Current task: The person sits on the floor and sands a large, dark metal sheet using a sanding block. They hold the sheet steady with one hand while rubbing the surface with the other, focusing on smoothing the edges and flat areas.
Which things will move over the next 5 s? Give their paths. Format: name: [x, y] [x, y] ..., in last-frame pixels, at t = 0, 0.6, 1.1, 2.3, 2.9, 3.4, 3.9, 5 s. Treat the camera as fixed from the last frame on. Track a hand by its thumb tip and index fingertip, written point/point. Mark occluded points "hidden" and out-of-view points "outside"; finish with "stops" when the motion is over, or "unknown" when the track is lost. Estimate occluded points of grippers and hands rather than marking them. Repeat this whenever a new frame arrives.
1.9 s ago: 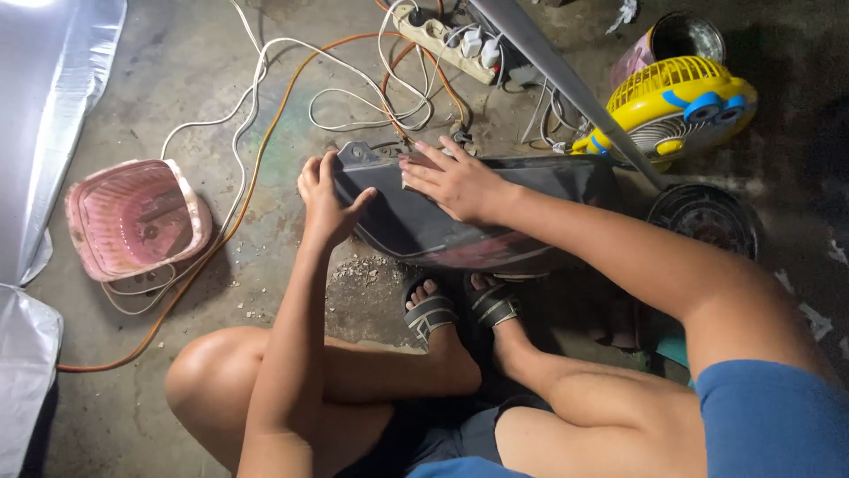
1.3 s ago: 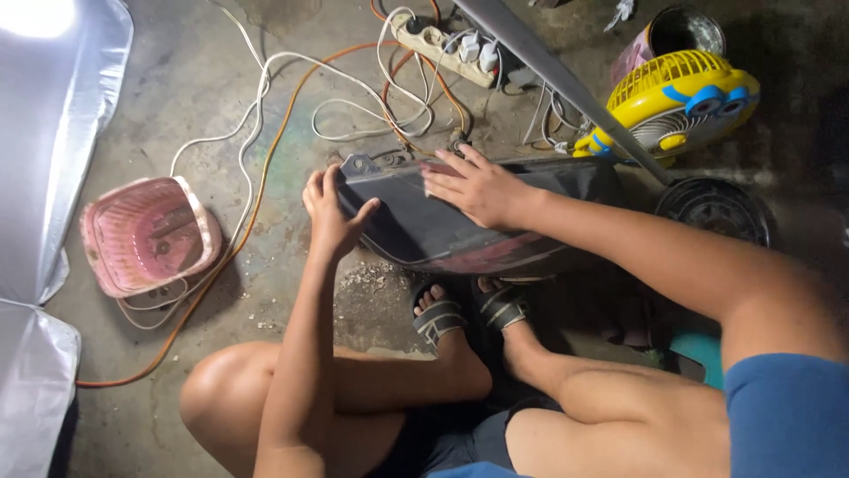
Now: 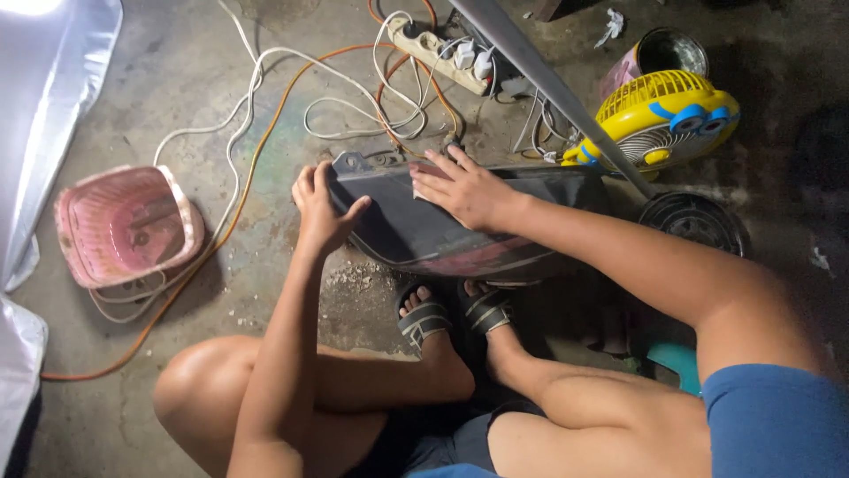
small reddish sanding block: [426, 181] [406, 168] [415, 176] [409, 171] [420, 165] [424, 186] [434, 183] [421, 182]
left hand: [370, 202]/[330, 162] [369, 200]/[330, 160] [369, 200]/[331, 158] [371, 197]/[335, 161] [373, 191]/[341, 142] [365, 225]/[357, 145] [364, 222]/[343, 143] [368, 221]/[348, 143]
right hand: [443, 201]/[414, 184] [422, 188]/[391, 171] [433, 196]/[402, 179] [422, 193]/[394, 176] [434, 193]/[405, 172] [442, 215]/[411, 189] [450, 211]/[420, 186] [442, 211]/[409, 184]

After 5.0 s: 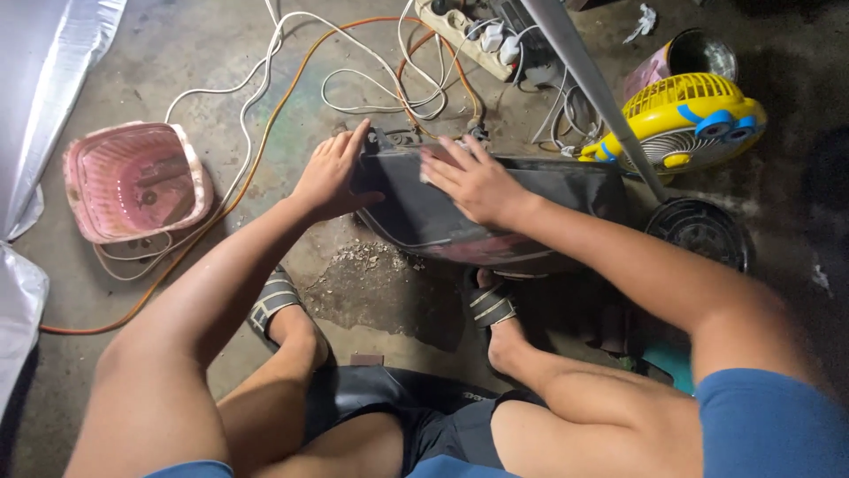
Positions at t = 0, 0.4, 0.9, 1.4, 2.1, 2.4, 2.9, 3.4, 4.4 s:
right hand: [453, 196]/[423, 165] [440, 194]/[412, 169] [462, 205]/[433, 176] [466, 204]/[438, 176] [455, 193]/[428, 165] [447, 190]/[420, 162] [445, 194]/[417, 166] [447, 193]/[419, 168] [458, 201]/[433, 175]

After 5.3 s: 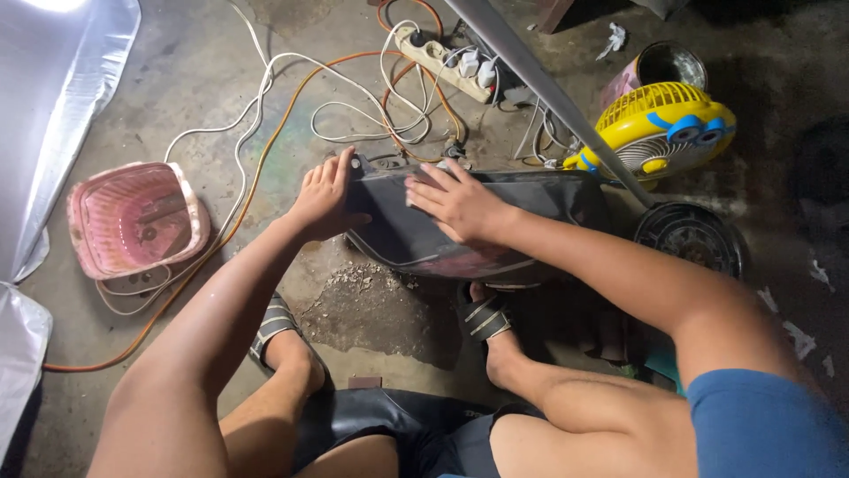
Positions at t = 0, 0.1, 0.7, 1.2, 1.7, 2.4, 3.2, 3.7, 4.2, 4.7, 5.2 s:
small reddish sanding block: [419, 190] [415, 188] [442, 189] [438, 186] [424, 183] [441, 180] [447, 182] [439, 182] [425, 182] stops
right hand: [436, 220]/[408, 192] [432, 219]/[405, 191] [451, 221]/[429, 192] [448, 214]/[425, 188] [440, 208]/[411, 184] [448, 209]/[427, 183] [457, 209]/[434, 184] [452, 209]/[426, 183] [440, 204]/[413, 180] [430, 198]/[403, 175] [438, 200]/[410, 177]

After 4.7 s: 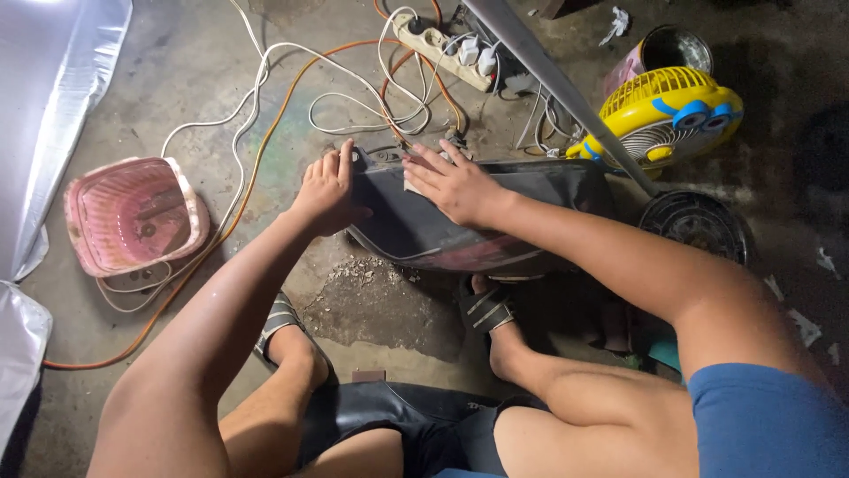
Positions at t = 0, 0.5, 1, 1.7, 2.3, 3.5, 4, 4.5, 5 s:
small reddish sanding block: [417, 174] [422, 174] [438, 179] [425, 176] [428, 176] [411, 175] [415, 175] [426, 174] [435, 180]
right hand: [431, 195]/[404, 172] [439, 197]/[411, 174] [456, 203]/[426, 180] [437, 203]/[411, 179] [443, 204]/[417, 178] [428, 201]/[399, 175] [434, 202]/[402, 177] [443, 201]/[414, 178] [452, 208]/[422, 182]

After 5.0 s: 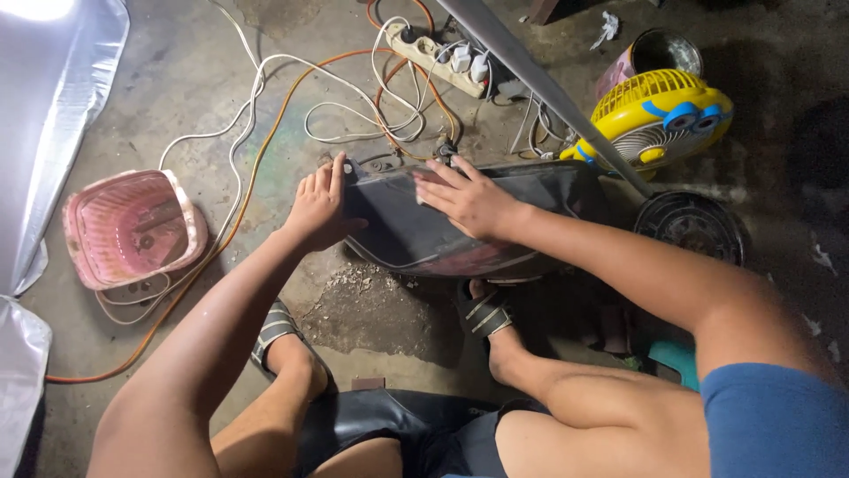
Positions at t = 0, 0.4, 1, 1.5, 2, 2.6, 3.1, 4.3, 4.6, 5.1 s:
small reddish sanding block: [430, 186] [424, 183] [423, 191] [418, 188] [409, 184] [434, 185] [436, 186] [414, 184] [408, 185] [403, 186]
right hand: [447, 214]/[416, 188] [441, 209]/[411, 185] [443, 218]/[412, 195] [438, 215]/[407, 191] [423, 203]/[396, 186] [447, 202]/[422, 185] [449, 203]/[424, 187] [427, 202]/[402, 184] [423, 203]/[394, 186] [422, 207]/[389, 189]

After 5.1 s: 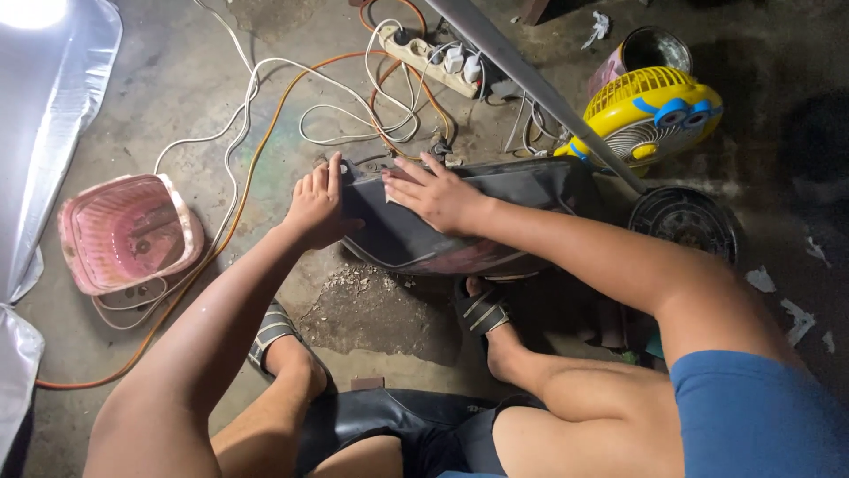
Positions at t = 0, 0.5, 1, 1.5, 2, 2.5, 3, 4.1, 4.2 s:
small reddish sanding block: [398, 185] [404, 174] [430, 181] [431, 183] [419, 181] [401, 177] [400, 175] [425, 181] [409, 176]
right hand: [417, 206]/[384, 188] [419, 200]/[392, 177] [446, 205]/[416, 184] [447, 206]/[418, 184] [433, 206]/[405, 184] [418, 198]/[387, 179] [415, 198]/[385, 177] [443, 204]/[414, 184] [424, 197]/[395, 178]

